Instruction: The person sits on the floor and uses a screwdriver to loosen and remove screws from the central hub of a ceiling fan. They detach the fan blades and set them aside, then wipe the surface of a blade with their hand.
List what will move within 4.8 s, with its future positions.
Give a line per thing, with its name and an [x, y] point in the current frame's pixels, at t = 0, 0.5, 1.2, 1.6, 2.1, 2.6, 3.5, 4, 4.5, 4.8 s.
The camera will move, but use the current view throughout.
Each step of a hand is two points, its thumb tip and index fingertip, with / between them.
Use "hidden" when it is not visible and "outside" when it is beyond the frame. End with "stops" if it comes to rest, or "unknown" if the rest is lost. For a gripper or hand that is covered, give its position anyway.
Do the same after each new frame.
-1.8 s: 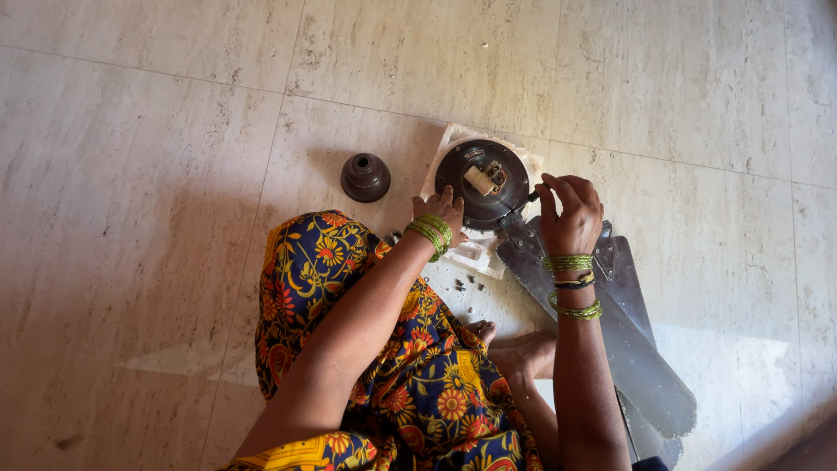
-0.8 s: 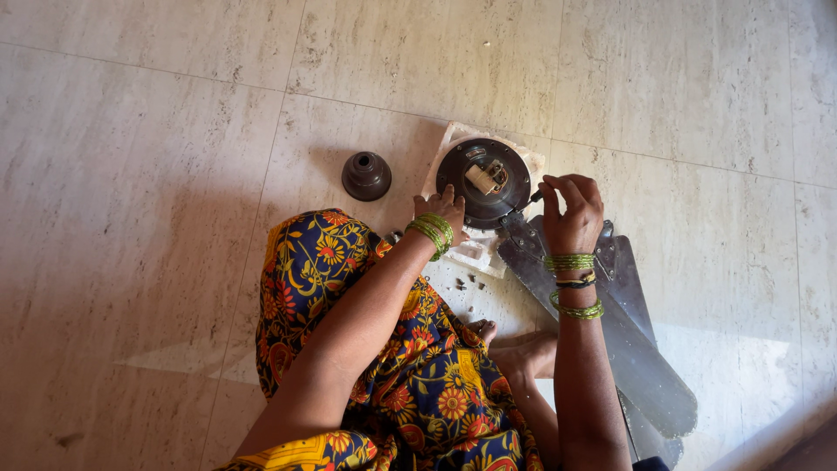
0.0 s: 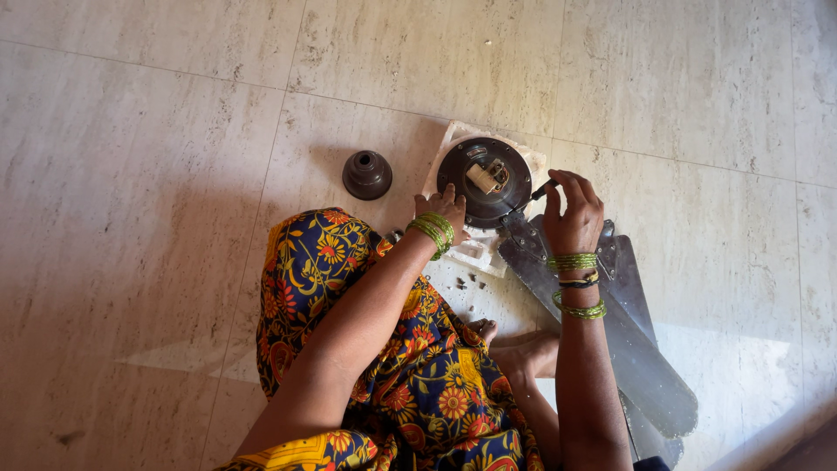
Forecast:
black-handled screwdriver: [534, 198] [534, 196] [534, 199] [534, 196] [532, 200] [558, 233] [487, 243] [507, 236] [528, 229] [535, 218]
right hand: [550, 187]/[552, 174] [545, 187]/[548, 171] [542, 187]/[548, 179] [550, 186]/[548, 171] [558, 188]/[549, 174] [582, 189]/[574, 184] [484, 240]/[484, 238] [465, 284]/[465, 278] [540, 219]/[529, 213] [551, 219]/[536, 201]

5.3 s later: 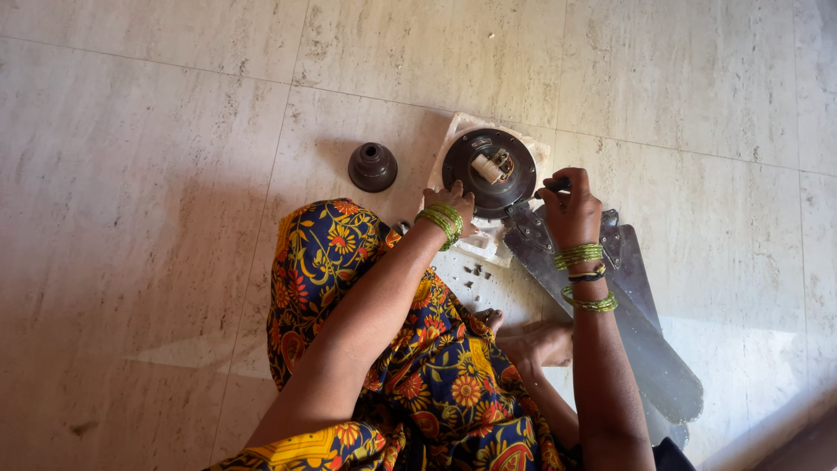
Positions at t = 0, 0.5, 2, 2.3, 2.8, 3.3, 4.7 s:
black-handled screwdriver: [544, 191] [538, 193] [525, 195] stops
right hand: [544, 190]/[558, 179] [531, 192]/[551, 183] [532, 193]/[532, 181] [534, 193]/[528, 175] [539, 183]/[538, 170] [547, 182]/[538, 168] [540, 188]/[533, 175]

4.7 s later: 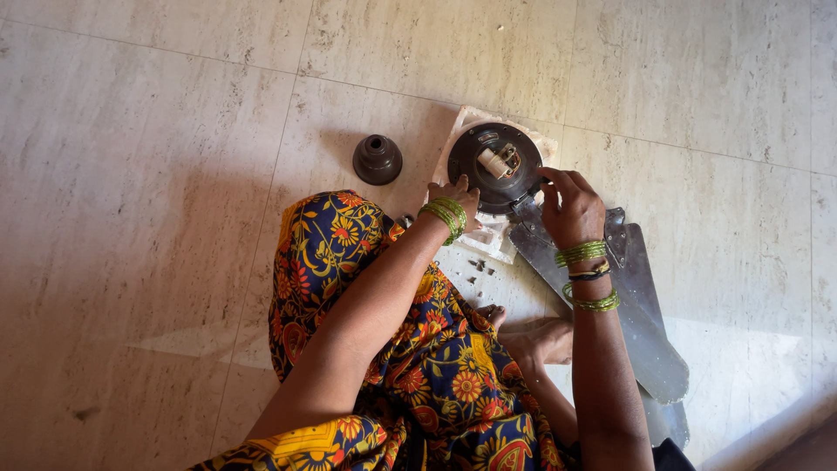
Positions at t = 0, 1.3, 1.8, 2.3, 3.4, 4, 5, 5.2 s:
right hand: [548, 185]/[541, 171] [547, 184]/[541, 166] [542, 179]/[542, 171] [545, 180]/[546, 173] [547, 179]/[559, 160] [543, 187]/[556, 177] [547, 181]/[557, 166] [540, 188]/[541, 169]

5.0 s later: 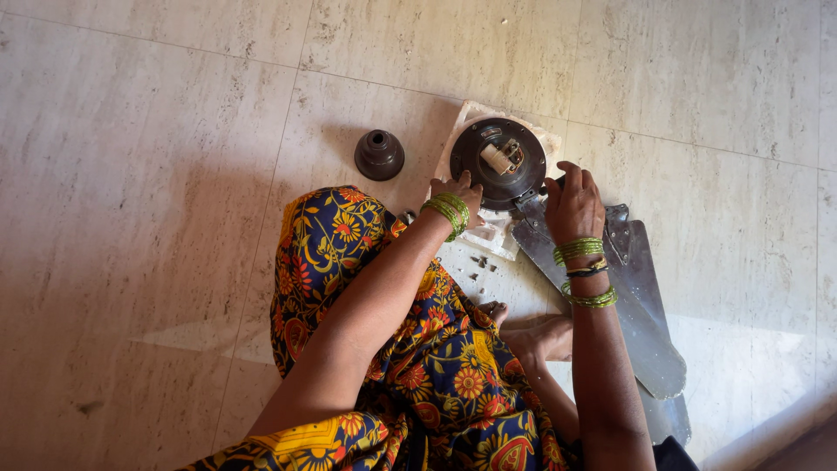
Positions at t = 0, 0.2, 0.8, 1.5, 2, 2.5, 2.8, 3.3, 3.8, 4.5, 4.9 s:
black-handled screwdriver: [543, 190] [538, 190] [540, 190] [540, 188] [536, 186] [537, 186] [538, 188] [536, 188] [547, 198] [525, 200] [523, 202]
right hand: [550, 178]/[561, 162] [544, 184]/[544, 165] [556, 179]/[552, 165] [555, 173]/[555, 161] [549, 174]/[544, 159] [558, 174]/[551, 162] [553, 175]/[552, 167] [548, 175]/[549, 166] [572, 178]/[559, 171] [516, 206]/[526, 202] [520, 202]/[525, 203]

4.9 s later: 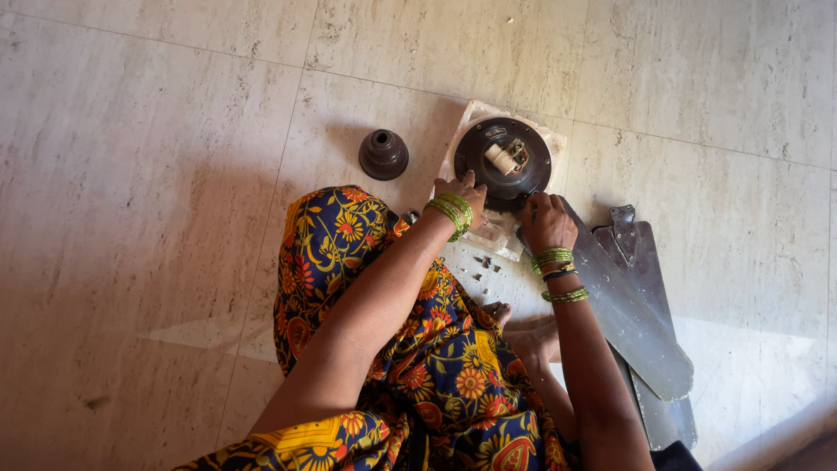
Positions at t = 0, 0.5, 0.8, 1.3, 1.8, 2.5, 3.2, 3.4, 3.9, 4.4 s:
black-handled screwdriver: [530, 203] [532, 205] [508, 233] [488, 264] [592, 236] [605, 221] [621, 202] [640, 206] [712, 202] [469, 171]
dark grey fan blade: [609, 298] [609, 298] [609, 298] [609, 298] [607, 303] [649, 347] [661, 364] stops
small metal screw: [524, 201] [527, 202] [500, 232] [476, 266] [475, 263] [475, 263] hidden hidden hidden hidden
left hand: [482, 224]/[481, 185] [481, 222]/[480, 185] [483, 224]/[481, 186] [488, 223]/[484, 187] [485, 227]/[481, 190] [479, 226]/[477, 190] [491, 239]/[488, 206] [522, 302]/[535, 255] [476, 411]/[473, 405] [474, 363]/[470, 364]
right hand: [526, 203]/[531, 203] [526, 202]/[534, 202] [499, 235]/[501, 229] [477, 267]/[489, 262] [577, 229]/[589, 225] [647, 245]/[653, 253] [603, 189]/[609, 182] [614, 183]/[621, 172] [665, 140]/[659, 129] [414, 164]/[417, 142]

